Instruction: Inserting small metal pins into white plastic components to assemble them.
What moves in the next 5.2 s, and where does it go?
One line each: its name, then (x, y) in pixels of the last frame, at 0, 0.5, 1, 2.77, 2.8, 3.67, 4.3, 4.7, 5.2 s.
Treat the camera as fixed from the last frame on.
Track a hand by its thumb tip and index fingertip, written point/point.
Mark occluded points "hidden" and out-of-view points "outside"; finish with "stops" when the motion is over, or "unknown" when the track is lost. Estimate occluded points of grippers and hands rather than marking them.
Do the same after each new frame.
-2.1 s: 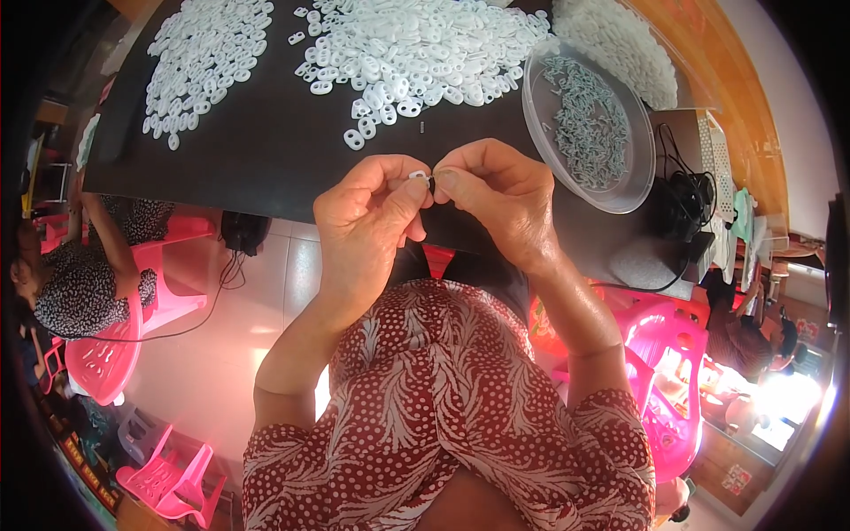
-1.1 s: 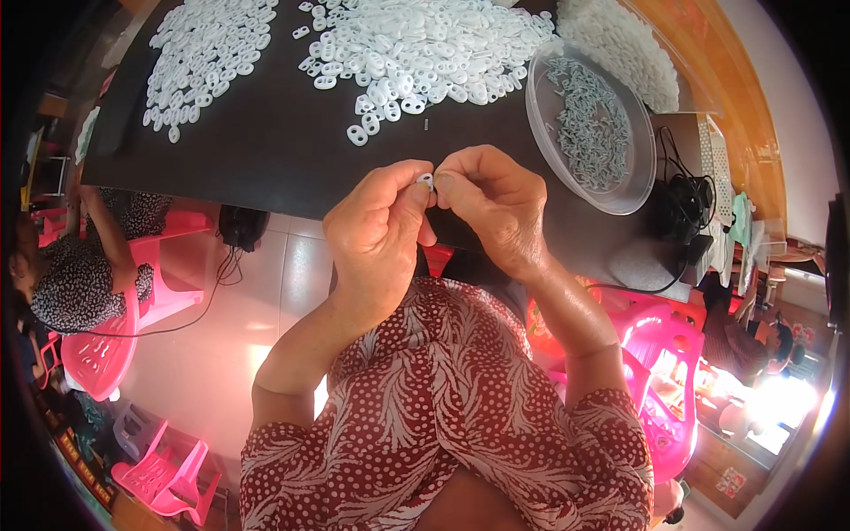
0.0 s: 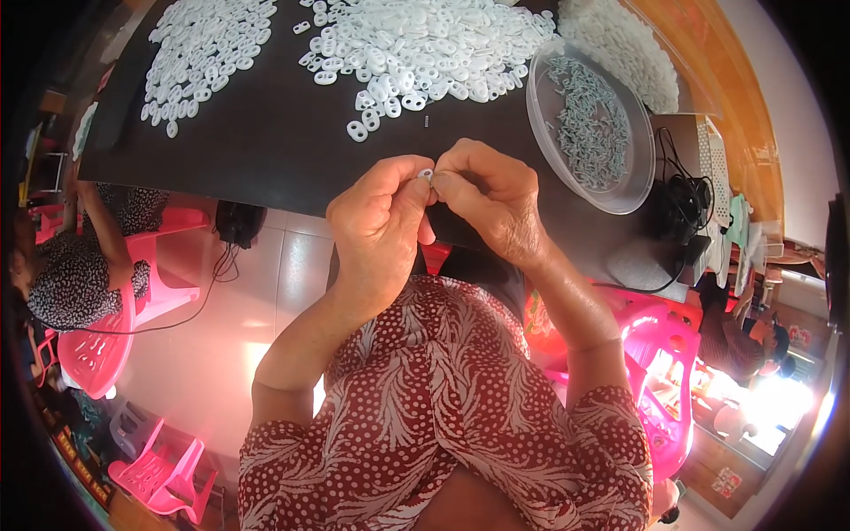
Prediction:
small white two-hole plastic insert: (425, 175) (412, 165) (421, 169) (325, 161) (328, 162) (425, 165) (430, 173) (425, 177) (418, 177)
small metal spring pin: (433, 177) (426, 165) (429, 169) (337, 153) (340, 154) (440, 161) (441, 168) (437, 170) (426, 172)
white oval two-hole plastic shell: (357, 130) (357, 130) (357, 130) (374, 157) (377, 160) (459, 164) (462, 155) (454, 153) (442, 162)
left hand: (427, 182)/(431, 170) (413, 168)/(417, 155) (422, 171)/(424, 157) (319, 165)/(328, 152) (322, 164)/(331, 151) (422, 168)/(425, 155) (428, 175)/(427, 158) (428, 180)/(425, 161) (421, 183)/(420, 163)
right hand: (443, 179)/(443, 185) (439, 172)/(440, 165) (440, 173)/(442, 171) (392, 159)/(385, 152) (396, 162)/(390, 154) (462, 166)/(454, 151) (468, 154)/(455, 141) (467, 150)/(451, 139) (454, 162)/(443, 147)

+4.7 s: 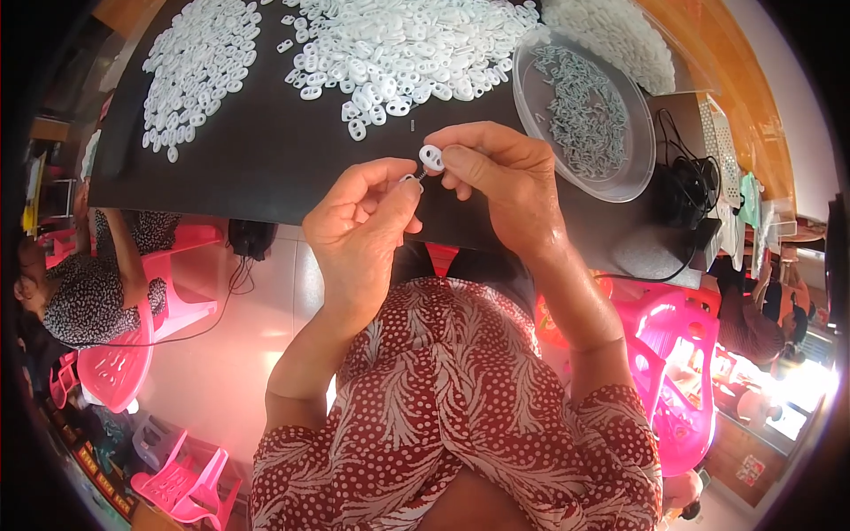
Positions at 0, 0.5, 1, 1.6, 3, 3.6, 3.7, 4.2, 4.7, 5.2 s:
small white two-hole plastic insert: (410, 182) (404, 182) (403, 183) (409, 188) (406, 197) stops
white oval two-hole plastic shell: (432, 157) (421, 166) (411, 174) (411, 175) (403, 186) stops
left hand: (412, 185)/(409, 166) (407, 188)/(405, 168) (408, 186)/(400, 154) (404, 185)/(402, 156) (395, 202)/(395, 171) (398, 204)/(391, 169) (400, 205)/(392, 169) (394, 202)/(388, 171) (381, 199)/(379, 170) (381, 199)/(387, 171)
right hand: (450, 151)/(434, 141) (438, 164)/(426, 151) (431, 173)/(421, 163) (420, 206)/(415, 169) (421, 206)/(419, 170) (429, 196)/(418, 172) (430, 192)/(418, 172) (423, 190)/(416, 176) (411, 211)/(409, 179) (419, 206)/(414, 167)

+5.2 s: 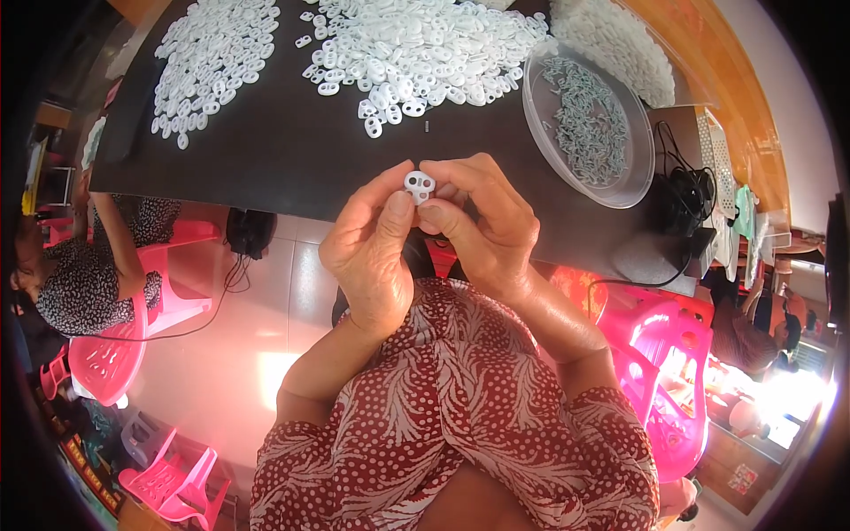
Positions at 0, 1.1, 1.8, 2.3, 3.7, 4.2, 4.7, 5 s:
small white two-hole plastic insert: (420, 195) (419, 201) (410, 202) (402, 193) (594, 118) (672, 20) hidden hidden
white oval two-hole plastic shell: (420, 182) (418, 191) (409, 195) (400, 186) (594, 116) (672, 19) hidden hidden
left hand: (398, 194)/(405, 168) (407, 202)/(407, 173) (399, 207)/(399, 181) (389, 195)/(389, 175) (135, 225)/(105, 203) (362, 148)/(365, 131) (370, 145)/(379, 129) (356, 145)/(359, 132)
right hand: (433, 203)/(432, 165) (425, 208)/(430, 178) (414, 210)/(423, 180) (404, 199)/(411, 171) (599, 128)/(609, 104) (674, 25)/(677, 22) (492, 111)/(497, 103) (426, 137)/(442, 132)

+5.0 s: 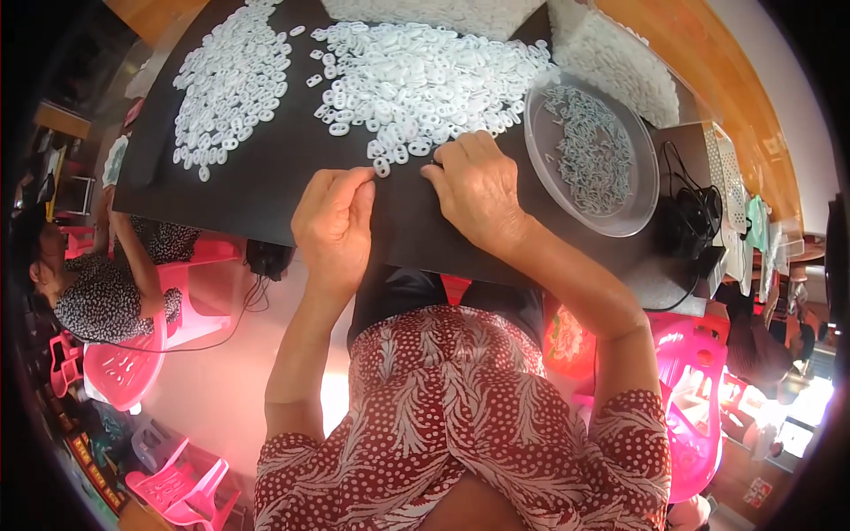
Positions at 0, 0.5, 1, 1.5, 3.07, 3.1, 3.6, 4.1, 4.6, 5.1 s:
small metal spring pin: hidden hidden hidden (416, 196) (427, 216) (426, 217) (425, 219) (419, 219) (416, 216) (400, 219)
small white two-hole plastic insert: hidden hidden hidden (406, 188) (419, 214) (418, 214) (418, 217) (414, 219) (409, 216) (393, 219)
left hand: (366, 184)/(369, 172) (374, 146)/(363, 142) (367, 139)/(362, 140) (407, 186)/(405, 177) (418, 216)/(419, 203) (418, 216)/(419, 203) (418, 219)/(416, 207) (414, 220)/(413, 209) (408, 218)/(408, 203) (390, 219)/(389, 206)
right hand: (433, 174)/(448, 168) (455, 173)/(465, 172) (453, 181)/(455, 164) (430, 204)/(421, 182) (436, 220)/(438, 203) (436, 220)/(438, 203) (434, 222)/(435, 205) (428, 221)/(428, 205) (428, 220)/(429, 211) (418, 219)/(418, 207)

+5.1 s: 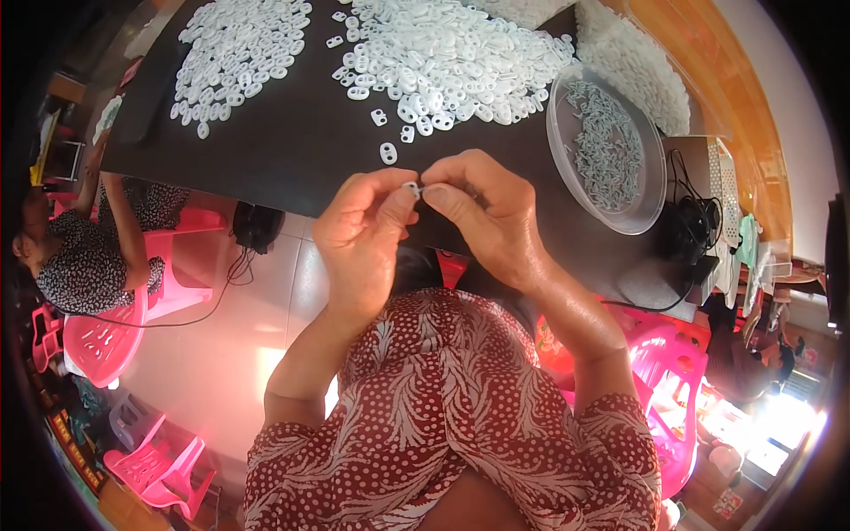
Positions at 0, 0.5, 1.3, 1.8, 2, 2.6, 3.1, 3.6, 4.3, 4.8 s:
small metal spring pin: (421, 190) (362, 173) (440, 183) (444, 183) (442, 183) hidden hidden hidden hidden hidden
white oval two-hole plastic shell: (388, 153) (389, 148) (458, 169) (452, 169) (449, 169) (439, 178) (442, 181) (441, 187) (442, 195) (437, 199)
small white two-hole plastic insert: (412, 190) (351, 180) (430, 192) (435, 191) (434, 191) (434, 193) (440, 193) (438, 200) (439, 207) (435, 211)
left hand: (409, 190)/(408, 176) (347, 180)/(345, 161) (428, 192)/(426, 174) (432, 189)/(430, 179) (431, 188)/(428, 177) (432, 187)/(426, 156) (425, 189)/(426, 164) (429, 201)/(430, 168) (434, 217)/(431, 180) (431, 220)/(428, 182)
right hand: (438, 193)/(438, 181) (395, 160)/(406, 155) (469, 171)/(465, 162) (466, 172)/(463, 165) (461, 172)/(462, 164) (454, 186)/(455, 174) (447, 204)/(456, 175) (451, 210)/(458, 184) (451, 220)/(458, 191) (444, 226)/(452, 188)

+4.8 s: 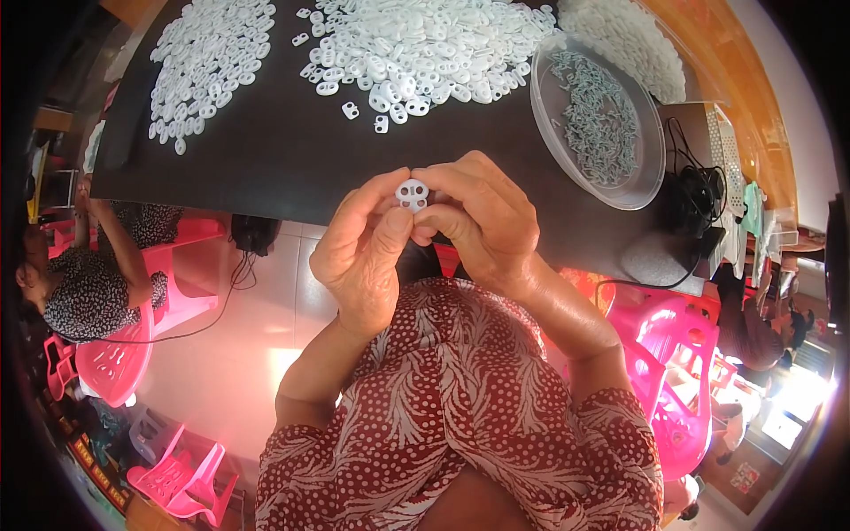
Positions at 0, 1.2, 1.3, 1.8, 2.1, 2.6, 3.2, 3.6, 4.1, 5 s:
white oval two-hole plastic shell: (412, 191) (408, 203) (408, 203) (411, 213) (412, 214) (412, 223) (429, 217) hidden hidden hidden
small white two-hole plastic insert: (413, 203) (411, 213) (411, 214) (414, 223) (413, 222) (413, 229) (429, 221) hidden hidden hidden
small metal spring pin: hidden hidden hidden hidden hidden hidden hidden hidden (437, 116) (457, 132)
left hand: (408, 213)/(402, 174) (397, 219)/(396, 188) (396, 219)/(395, 187) (401, 232)/(400, 199) (406, 232)/(402, 203) (406, 242)/(399, 210) (419, 230)/(417, 206) (405, 135)/(418, 109) (402, 131)/(405, 129) (347, 115)/(353, 96)
right hand: (425, 218)/(428, 178) (414, 224)/(423, 190) (412, 226)/(422, 190) (407, 236)/(425, 195) (408, 230)/(425, 200) (407, 234)/(422, 202) (424, 224)/(440, 202) (654, 41)/(662, 43) (509, 85)/(500, 79) (470, 135)/(472, 130)

